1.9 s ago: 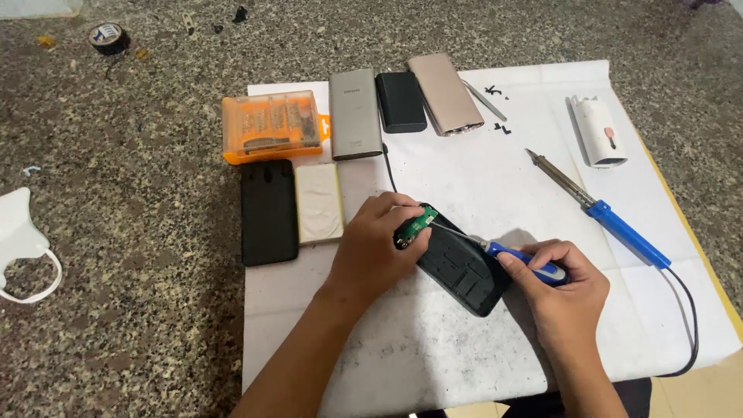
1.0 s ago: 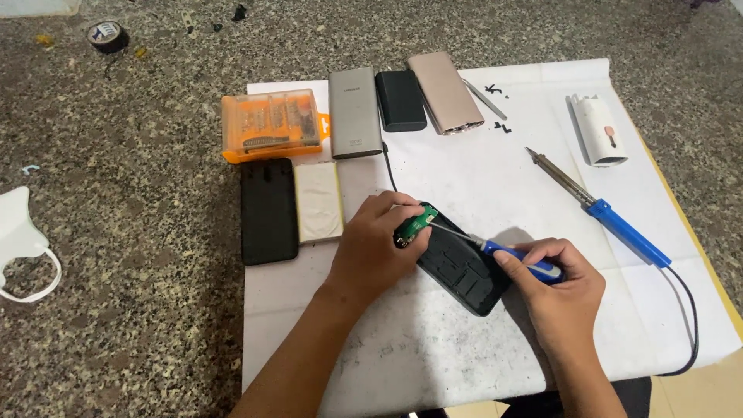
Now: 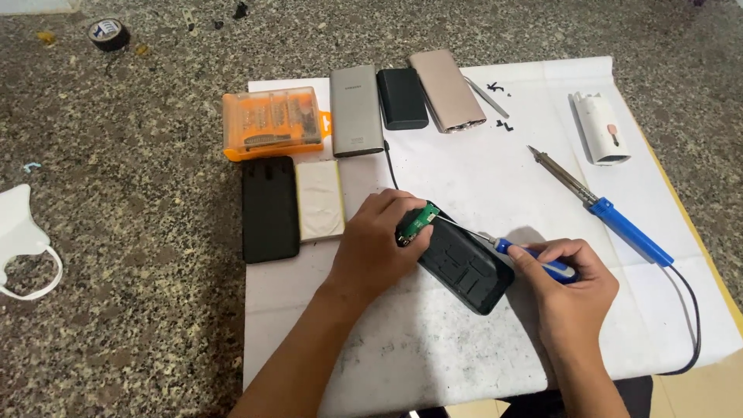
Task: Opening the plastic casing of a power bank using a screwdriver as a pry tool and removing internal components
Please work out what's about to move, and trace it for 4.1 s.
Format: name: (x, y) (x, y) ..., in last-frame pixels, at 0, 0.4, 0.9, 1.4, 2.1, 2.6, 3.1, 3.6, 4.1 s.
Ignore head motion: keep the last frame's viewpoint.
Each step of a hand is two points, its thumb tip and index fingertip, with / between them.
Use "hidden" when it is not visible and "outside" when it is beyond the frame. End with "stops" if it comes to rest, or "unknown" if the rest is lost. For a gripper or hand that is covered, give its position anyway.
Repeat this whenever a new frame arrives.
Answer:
green circuit board: (418, 223) (418, 222) (419, 221) (418, 221) (418, 220) (419, 221) (422, 207) (391, 180) (386, 192)
left hand: (427, 229)/(422, 203) (427, 229)/(422, 202) (426, 228)/(422, 200) (428, 227)/(422, 199) (428, 226)/(422, 198) (427, 223)/(422, 211) (421, 209)/(419, 207) (387, 188)/(381, 179) (379, 199)/(380, 190)

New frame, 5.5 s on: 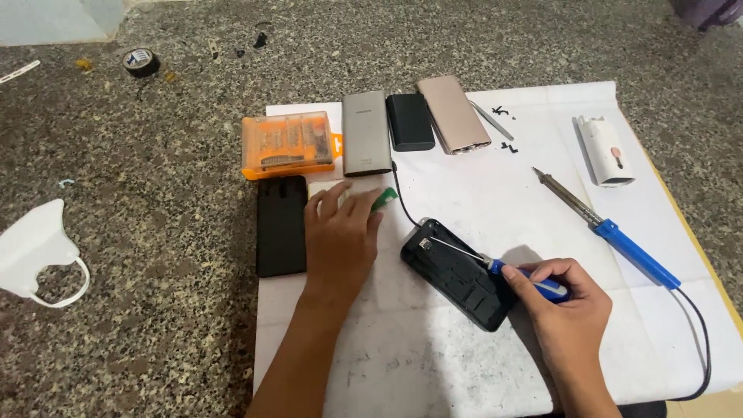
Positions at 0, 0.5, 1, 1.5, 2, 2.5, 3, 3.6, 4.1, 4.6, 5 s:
blue-handled screwdriver: (500, 268) (500, 269) (500, 267) (500, 268) (506, 266) (532, 293) (538, 283) (515, 266) stops
black power bank casing with built-in cables: (461, 275) (461, 275) (461, 275) (461, 275) (461, 275) (474, 312) (475, 311) (470, 309) (462, 309) stops
green circuit board: (382, 200) (383, 198) (386, 197) (375, 185) stops
left hand: (379, 212)/(378, 190) (367, 202)/(374, 178) (387, 209)/(378, 194) (404, 220)/(380, 191) (415, 236)/(408, 221) (442, 273)/(451, 242) (460, 281)/(455, 263) (436, 266)/(440, 248) (427, 265)/(434, 249) (431, 266)/(437, 252) (430, 265)/(438, 256)
right hand: (506, 270)/(530, 284) (506, 271)/(530, 285) (505, 269)/(530, 284) (507, 269)/(531, 284) (514, 268)/(538, 282) (541, 298)/(568, 303) (552, 291)/(574, 295) (474, 293)/(479, 281) (450, 276)/(465, 248) stops

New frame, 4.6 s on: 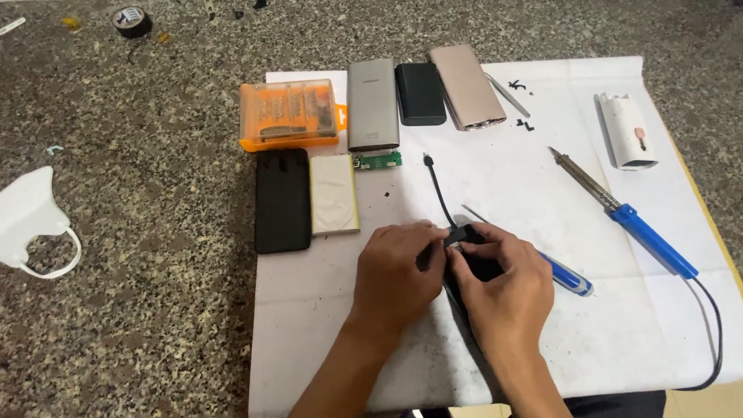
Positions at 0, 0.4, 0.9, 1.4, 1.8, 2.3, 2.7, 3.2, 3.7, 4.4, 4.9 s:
black power bank casing with built-in cables: (463, 290) (461, 292) (472, 296) (475, 291) (474, 290) (480, 301) (479, 292) stops
small metal connector piece: hidden hidden hidden hidden hidden (489, 269) (478, 262) (368, 190) (372, 182) stops
left hand: (438, 246)/(444, 232) (436, 245)/(446, 236) (435, 246)/(444, 235) (438, 244)/(443, 233) (437, 244)/(444, 234) (486, 272)/(484, 261) (469, 254)/(469, 251) (372, 190)/(363, 178) (367, 182)/(360, 164) (375, 184)/(359, 165) (375, 184)/(362, 166)
right hand: (453, 251)/(475, 228) (455, 252)/(476, 226) (465, 269)/(478, 245) (490, 269)/(490, 240) (485, 269)/(480, 240) (487, 274)/(515, 251) (490, 279)/(510, 267) (525, 274)/(538, 265) (525, 276)/(536, 267) (523, 277)/(532, 269) (517, 279)/(525, 272)

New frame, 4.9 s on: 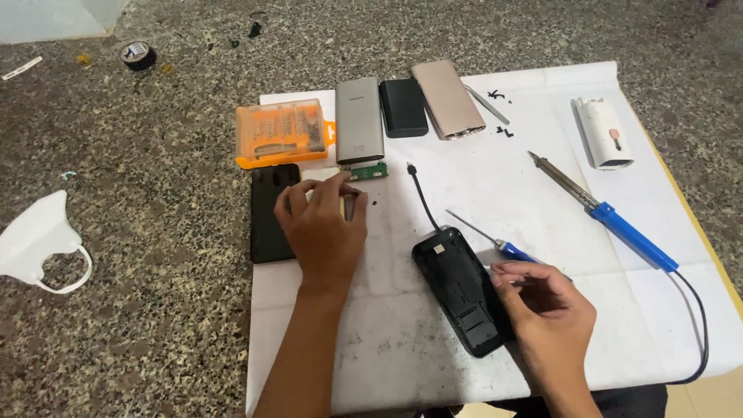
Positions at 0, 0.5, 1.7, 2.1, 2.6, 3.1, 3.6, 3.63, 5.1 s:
black power bank casing with built-in cables: (464, 291) (459, 280) (463, 289) (471, 292) (494, 309) (514, 331) stops
left hand: (361, 193)/(347, 177) (421, 228)/(418, 223) (433, 230)/(429, 240) (438, 232)/(436, 239) (449, 263)/(448, 254) (462, 292)/(453, 272) (465, 276)/(457, 261) (461, 269)/(455, 255) (499, 343)/(538, 260)
right hand: (496, 278)/(504, 271) (440, 318)/(476, 245) (450, 329)/(472, 266) (455, 333)/(481, 262) (499, 366)/(497, 265) (539, 376)/(481, 286) (533, 325)/(471, 335) (533, 325)/(470, 333) (515, 310)/(491, 307)

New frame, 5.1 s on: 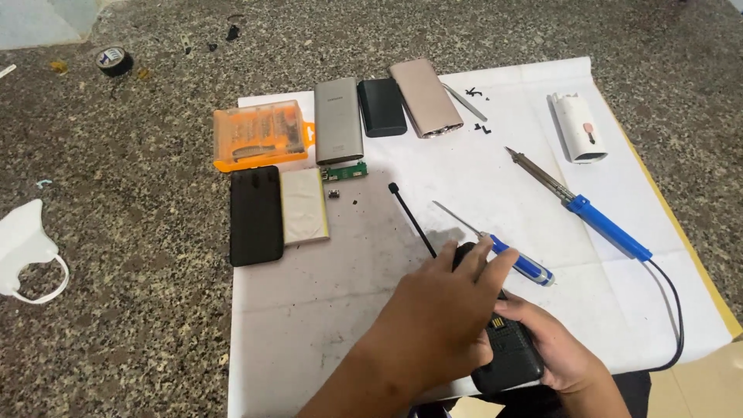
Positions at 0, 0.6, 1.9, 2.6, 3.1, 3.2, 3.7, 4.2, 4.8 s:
black power bank casing with built-in cables: (499, 327) (489, 327) (487, 335) (490, 338) (489, 341) (492, 340) (489, 338) (500, 340) (507, 340)
left hand: (476, 334)/(512, 251) (489, 314)/(510, 292) (465, 315)/(460, 260) (467, 387)/(496, 282) (472, 351)/(486, 293) (474, 395)/(486, 290) (421, 272)/(441, 250) (498, 325)/(504, 302) (529, 412)/(512, 338)
right hand: (496, 303)/(474, 300) (497, 303)/(473, 330) (489, 327)/(460, 323) (486, 319)/(458, 291) (481, 322)/(453, 300) (482, 320)/(451, 297) (492, 304)/(443, 333) (508, 276)/(474, 320) (527, 275)/(482, 347)

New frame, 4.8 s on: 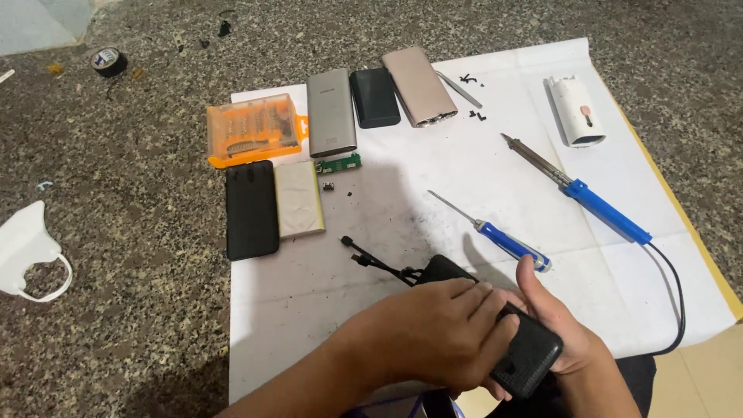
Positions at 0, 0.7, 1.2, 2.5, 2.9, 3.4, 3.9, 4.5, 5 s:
black power bank casing with built-in cables: (502, 327) (499, 328) (504, 342) (490, 318) (492, 324) (486, 326) (470, 314) (466, 316) (473, 318)
left hand: (521, 396)/(505, 324) (507, 373)/(501, 319) (505, 358)/(532, 303) (419, 253)/(327, 212) (436, 267)/(351, 220) (437, 251)/(456, 253) (419, 235)/(441, 243) (417, 236)/(433, 243) (421, 237)/(437, 248)
right hand: (523, 262)/(478, 335) (523, 260)/(485, 364) (519, 260)/(485, 371) (513, 277)/(438, 321) (511, 298)/(452, 315) (494, 309)/(446, 334) (473, 301)/(447, 328) (470, 302)/(443, 338) (476, 304)/(446, 340)

